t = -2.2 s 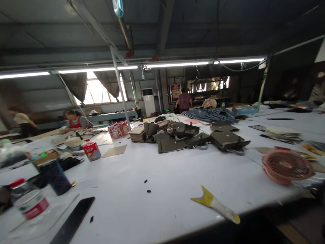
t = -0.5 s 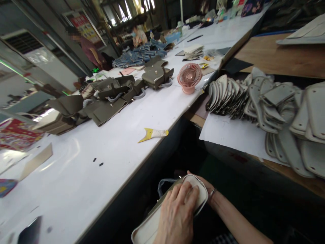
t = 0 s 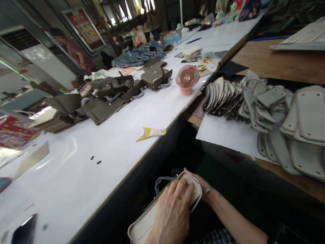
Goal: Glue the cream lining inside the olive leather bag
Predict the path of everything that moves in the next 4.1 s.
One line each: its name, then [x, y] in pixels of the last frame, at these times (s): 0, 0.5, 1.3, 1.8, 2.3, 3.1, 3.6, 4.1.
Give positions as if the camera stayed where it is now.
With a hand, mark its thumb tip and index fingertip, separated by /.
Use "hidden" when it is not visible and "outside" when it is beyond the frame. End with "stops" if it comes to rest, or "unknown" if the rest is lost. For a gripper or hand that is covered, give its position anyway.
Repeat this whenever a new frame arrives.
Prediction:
olive leather bag with cream lining: [162, 211] [162, 214] [165, 208] [163, 204] [164, 208] [168, 202] stops
left hand: [184, 202]/[196, 188] [180, 205]/[195, 196] [185, 195]/[188, 193] [179, 195]/[190, 190] [177, 198]/[189, 194] [186, 203]/[191, 192] unknown

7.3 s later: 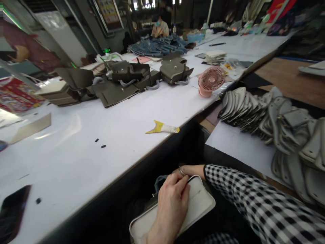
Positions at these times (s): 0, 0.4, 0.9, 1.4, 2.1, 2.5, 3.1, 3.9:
olive leather bag with cream lining: [172, 210] [173, 208] [175, 206] [176, 209] [182, 204] [184, 207] [182, 208] [182, 211]
left hand: [186, 185]/[192, 180] [186, 184]/[193, 184] [190, 190]/[193, 181] [191, 193]/[193, 183] [156, 192]/[158, 196] [155, 187]/[155, 184] [155, 185]/[156, 184] [154, 183]/[156, 183]

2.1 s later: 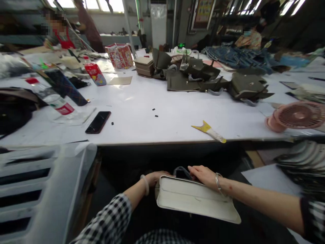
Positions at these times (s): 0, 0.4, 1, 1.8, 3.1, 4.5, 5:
olive leather bag with cream lining: [196, 199] [196, 202] [195, 201] [194, 203] [197, 199] [192, 197] [189, 193]
left hand: [175, 174]/[174, 178] [174, 170]/[174, 169] [174, 169]/[174, 169] [173, 167]/[173, 169] [176, 183]/[177, 180] [213, 211]/[210, 217] [211, 208]/[207, 213]
right hand: [188, 166]/[192, 179] [186, 175]/[180, 177] [177, 178]/[171, 173] [163, 179]/[158, 173] [195, 186]/[184, 176] unknown

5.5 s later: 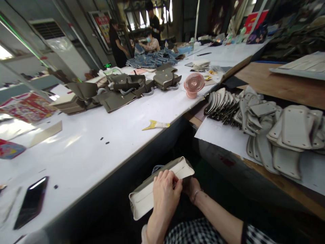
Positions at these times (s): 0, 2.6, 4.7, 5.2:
olive leather bag with cream lining: [160, 186] [154, 186] [166, 181] [167, 178]
yellow forked scraper tool: [156, 125] [156, 125] [206, 177] [207, 186]
left hand: [177, 179]/[176, 185] [120, 195]/[131, 192] [186, 174]/[192, 175] [190, 172]/[201, 166]
right hand: [179, 174]/[178, 177] [161, 151]/[156, 145] [200, 174]/[203, 177] [198, 178]/[202, 184]

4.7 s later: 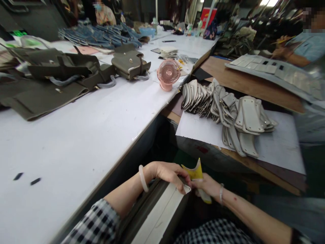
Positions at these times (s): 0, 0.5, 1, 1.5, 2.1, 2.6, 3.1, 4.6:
olive leather bag with cream lining: [160, 216] [160, 210] [163, 208] [162, 207] [163, 206] [163, 203] [158, 203] [166, 209]
yellow forked scraper tool: [198, 180] [207, 195] [203, 193] [202, 195] [198, 197] [189, 197] [181, 197] [166, 167]
left hand: [184, 196]/[190, 190] [189, 192]/[194, 173] [189, 190]/[188, 162] [189, 189]/[187, 161] [187, 190]/[188, 160] [185, 190]/[190, 158] [184, 175]/[189, 157] [172, 176]/[176, 172]
right hand: [193, 180]/[196, 182] [197, 192]/[200, 196] [195, 191]/[196, 197] [195, 192]/[196, 198] [195, 195]/[195, 203] [188, 195]/[189, 204] [176, 190]/[180, 211] [159, 174]/[158, 177]

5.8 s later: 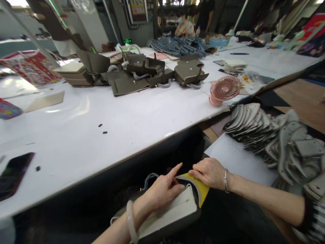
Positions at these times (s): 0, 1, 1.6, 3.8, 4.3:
olive leather bag with cream lining: [162, 213] [161, 214] [157, 218] hidden [157, 209]
yellow forked scraper tool: [202, 183] [202, 185] [204, 195] [126, 195] [111, 204]
left hand: [183, 187]/[182, 164] [184, 188]/[190, 178] [186, 189]/[190, 189] unknown
right hand: [190, 170]/[200, 176] [185, 174]/[195, 177] [188, 179]/[197, 187] [110, 199]/[127, 191] [92, 227]/[110, 204]

